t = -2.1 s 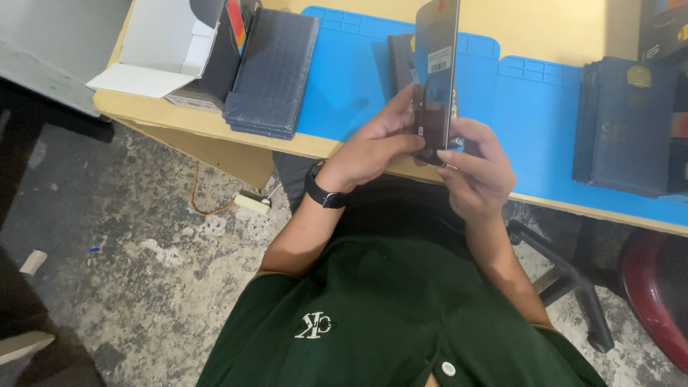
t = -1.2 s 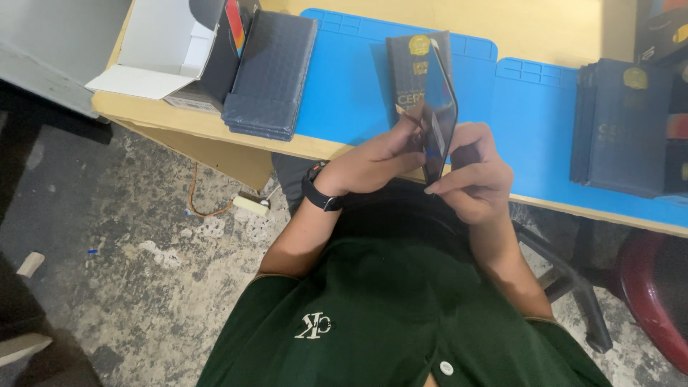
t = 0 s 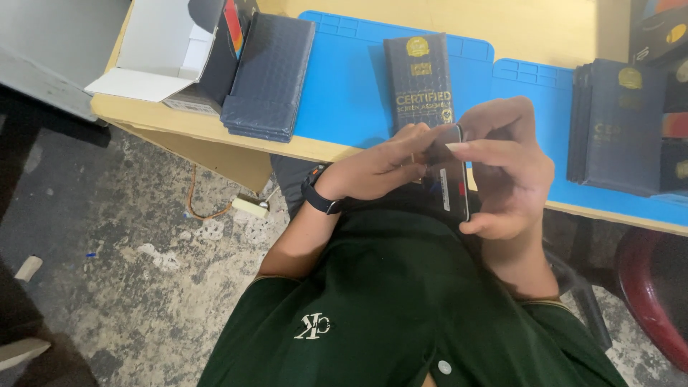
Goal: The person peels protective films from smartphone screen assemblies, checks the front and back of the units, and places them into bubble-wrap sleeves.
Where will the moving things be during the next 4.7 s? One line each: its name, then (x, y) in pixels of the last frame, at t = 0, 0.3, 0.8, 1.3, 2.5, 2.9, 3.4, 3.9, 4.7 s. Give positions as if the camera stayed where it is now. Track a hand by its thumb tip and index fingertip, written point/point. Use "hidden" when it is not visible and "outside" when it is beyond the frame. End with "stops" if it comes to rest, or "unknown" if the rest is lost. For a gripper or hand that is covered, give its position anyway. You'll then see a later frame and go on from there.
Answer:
smartphone screen assembly: (448, 174) (457, 152) (456, 86) (473, 98) (484, 107) (494, 115) (478, 140) (458, 156) (459, 103)
left hand: (427, 165)/(453, 125) (429, 167)/(453, 124) (417, 134)/(429, 86) (458, 195)/(479, 139) (475, 193)/(494, 199) (483, 212)/(496, 211) (476, 190)/(497, 190) (467, 168)/(490, 173) (455, 170)/(458, 100)
right hand: (466, 226)/(456, 151) (497, 193)/(481, 152) (467, 91)/(524, 29) (473, 92)/(469, 54) (487, 97)/(473, 50) (486, 123)/(495, 82) (455, 155)/(476, 69) (454, 182)/(451, 95) (458, 107)/(515, 52)

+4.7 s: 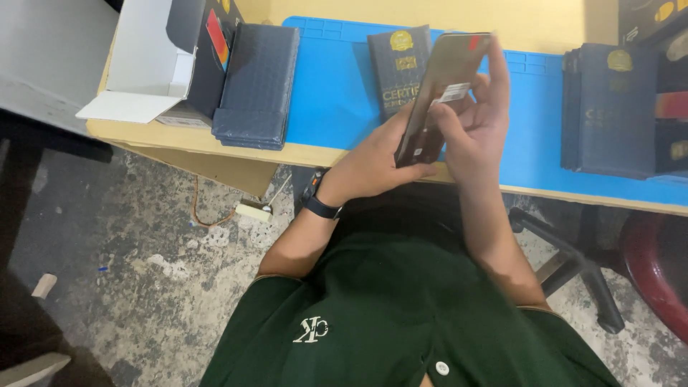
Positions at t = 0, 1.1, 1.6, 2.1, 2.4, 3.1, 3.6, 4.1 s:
smartphone screen assembly: (441, 99) (413, 97) (413, 110) (401, 88) (395, 87) (397, 95) (389, 90) (447, 88)
left hand: (441, 166)/(439, 96) (426, 168)/(423, 114) (425, 169)/(427, 117) (403, 133)/(415, 101) (401, 132)/(417, 100) (398, 141)/(415, 137) (396, 135)/(408, 97) (427, 131)/(426, 76)
right hand: (440, 103)/(493, 45) (413, 134)/(423, 134) (418, 130)/(421, 127) (405, 135)/(411, 142) (396, 128)/(437, 65) (407, 107)/(408, 56) (415, 118)/(422, 65) (411, 154)/(411, 96)

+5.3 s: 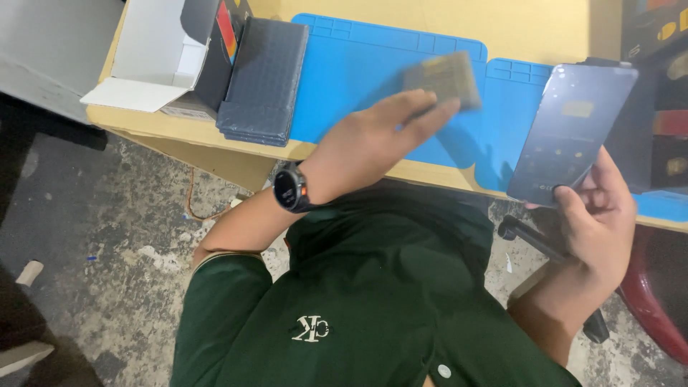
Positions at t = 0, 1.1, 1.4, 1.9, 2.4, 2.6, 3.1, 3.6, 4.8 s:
smartphone screen assembly: (572, 133) (545, 156) (499, 164) (484, 179) (489, 191) (501, 193) (530, 194) (510, 176) hidden
dark bubble-wrap sleeve with gold print: (435, 91) (385, 110) (391, 113) (386, 115) (384, 133) (390, 134) (401, 127) (425, 145) (437, 145)
left hand: (394, 125)/(447, 107) (435, 145)/(402, 120) (445, 156)/(420, 105) (416, 177)/(429, 107) (415, 187)/(432, 129) (425, 191)/(436, 126) (429, 181)/(449, 115) (456, 209)/(479, 120) (464, 196)/(507, 108)
right hand: (557, 184)/(579, 132) (558, 208)/(579, 157) (525, 206)/(537, 147) (523, 199)/(511, 159) (532, 205)/(512, 169) (543, 202)/(520, 168) (585, 194)/(545, 160) (557, 178)/(524, 140) (493, 169)/(516, 145)

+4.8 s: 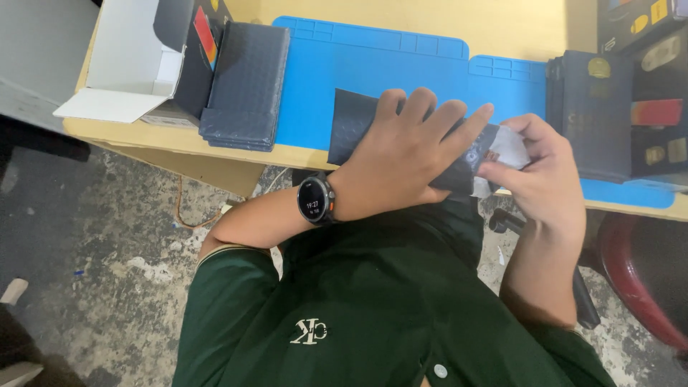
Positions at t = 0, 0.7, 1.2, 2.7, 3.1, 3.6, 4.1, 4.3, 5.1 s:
smartphone screen assembly: hidden hidden hidden (447, 172) (436, 184) (427, 178) (437, 184) (421, 184) (452, 217)
dark bubble-wrap sleeve with gold print: (419, 145) (443, 151) (467, 176) (420, 99) (417, 98) (411, 95) (414, 99) (408, 96) (406, 92)
left hand: (449, 195)/(485, 107) (450, 150)/(472, 102) (471, 195)/(472, 151) (464, 96)/(417, 67) (454, 82)/(417, 68) (446, 77)/(409, 63) (456, 93)/(403, 68) (453, 89)/(398, 68) (446, 78)/(393, 62)
right hand: (476, 166)/(497, 142) (505, 131)/(500, 117) (558, 179)/(518, 192) (476, 224)/(488, 209) (445, 192)/(438, 164) (426, 201)/(428, 169) (389, 275)/(443, 148) (388, 310)/(425, 163) (480, 248)/(453, 188)

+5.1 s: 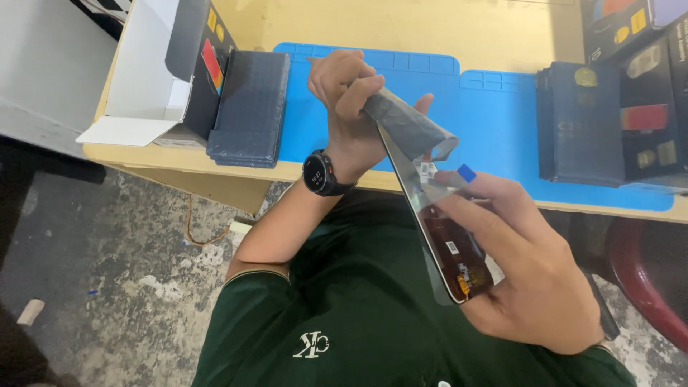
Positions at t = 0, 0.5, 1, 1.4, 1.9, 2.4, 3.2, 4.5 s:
smartphone screen assembly: (441, 226) (439, 215) (439, 210) (451, 205) (486, 132) (490, 122) hidden hidden
dark bubble-wrap sleeve with gold print: (393, 112) (394, 114) (400, 116) (414, 123) (406, 108) (397, 120) (448, 129) (433, 167)
left hand: (431, 97)/(378, 85) (428, 99)/(381, 89) (431, 101)/(393, 90) (439, 112)/(409, 94) (455, 127)/(448, 85) (425, 108)/(473, 79) (489, 138)/(483, 90) (431, 141)/(437, 95)
right hand: (470, 255)/(438, 199) (447, 231)/(468, 178) (449, 247)/(432, 185) (462, 230)/(443, 191) (501, 151)/(505, 137) (505, 129)/(515, 101) (510, 138)/(588, 128) (484, 107)/(476, 80)

